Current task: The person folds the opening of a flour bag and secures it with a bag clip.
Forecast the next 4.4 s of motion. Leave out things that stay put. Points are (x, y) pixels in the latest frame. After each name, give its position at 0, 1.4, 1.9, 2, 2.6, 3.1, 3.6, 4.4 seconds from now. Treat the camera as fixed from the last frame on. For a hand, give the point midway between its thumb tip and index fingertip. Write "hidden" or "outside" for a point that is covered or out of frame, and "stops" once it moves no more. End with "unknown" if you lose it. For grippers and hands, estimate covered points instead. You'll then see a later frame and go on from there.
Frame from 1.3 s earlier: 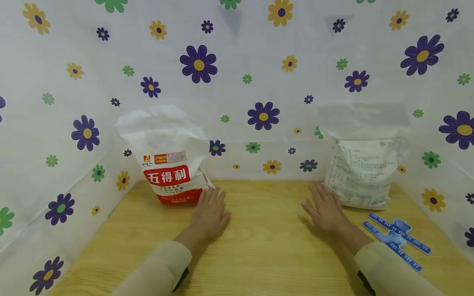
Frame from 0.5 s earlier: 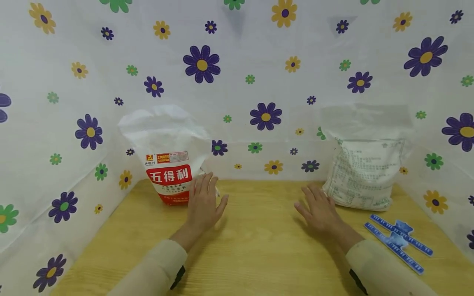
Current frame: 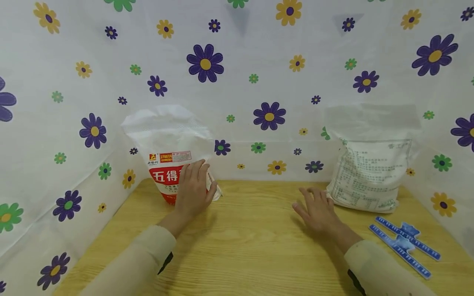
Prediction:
left hand: (206, 171) (178, 132) (174, 120) (175, 119) (179, 121) (179, 124) (180, 126) (183, 128)
right hand: (286, 193) (270, 194) (265, 194) (264, 195) (257, 194) (253, 193) stops

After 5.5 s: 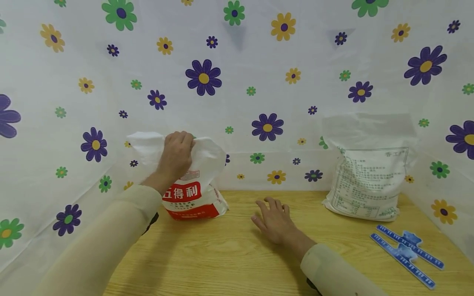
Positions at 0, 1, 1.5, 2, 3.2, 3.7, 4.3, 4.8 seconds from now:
white flour bag with red label: (184, 176) (189, 179) (192, 180) (197, 181) (204, 182) stops
left hand: (190, 142) (196, 144) (200, 145) (205, 146) (213, 146) (203, 142) (186, 142) (181, 142)
right hand: (246, 204) (239, 206) (237, 207) (234, 207) (237, 208) (239, 208) (241, 213) (241, 213)

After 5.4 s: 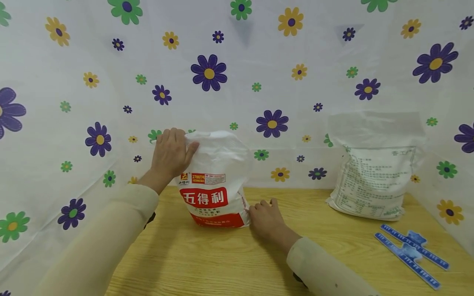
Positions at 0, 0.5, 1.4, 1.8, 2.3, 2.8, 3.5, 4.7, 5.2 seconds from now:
white flour bag with red label: (207, 178) (211, 180) (216, 181) (219, 181) (222, 182) (227, 183) (233, 184) (246, 186) (250, 186)
left hand: (187, 141) (190, 143) (194, 143) (193, 144) (196, 145) (199, 147) (205, 149) (217, 153) (222, 153)
right hand: (246, 211) (249, 212) (252, 213) (255, 214) (258, 214) (261, 214) (266, 215) (276, 215) (279, 216)

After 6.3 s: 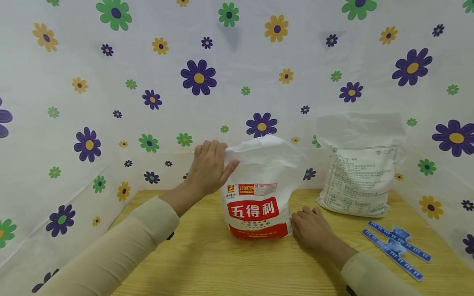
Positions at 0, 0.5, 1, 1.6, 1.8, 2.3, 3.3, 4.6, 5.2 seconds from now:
left hand: (226, 155) (227, 146) (230, 140) (227, 135) (230, 132) (236, 136) (248, 146) (241, 148) (241, 150)
right hand: (283, 219) (286, 220) (294, 200) (296, 169) (291, 165) (288, 163) (282, 163) (282, 167) (264, 162)

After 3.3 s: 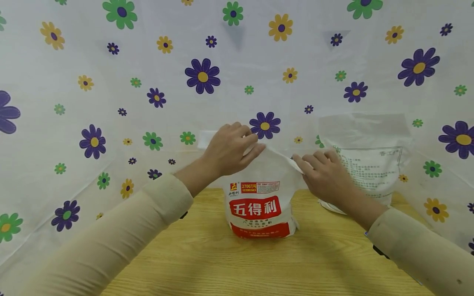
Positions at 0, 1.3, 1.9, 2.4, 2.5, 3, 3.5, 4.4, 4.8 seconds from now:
left hand: (251, 145) (244, 147) (244, 149) (242, 152) stops
right hand: (285, 163) (284, 167) (267, 161) (265, 163) (265, 163) (268, 166) (287, 164) (329, 181) (345, 198)

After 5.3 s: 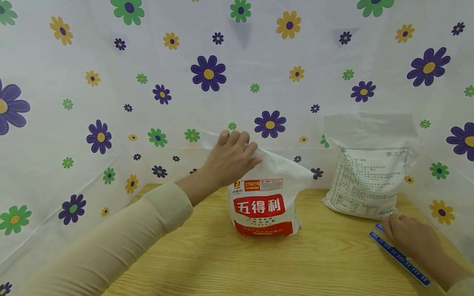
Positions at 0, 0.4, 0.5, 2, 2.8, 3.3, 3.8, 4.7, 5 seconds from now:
long blue bag clip: (399, 258) (398, 258) (397, 258) (361, 224) (343, 195) (326, 186) (319, 180) (305, 178) (301, 176)
left hand: (248, 154) (250, 151) (251, 151) (262, 157) (263, 159) (262, 157) (251, 148) stops
right hand: (369, 220) (379, 238) (378, 237) (348, 205) (330, 179) (317, 170) (311, 167) (299, 162) (295, 161)

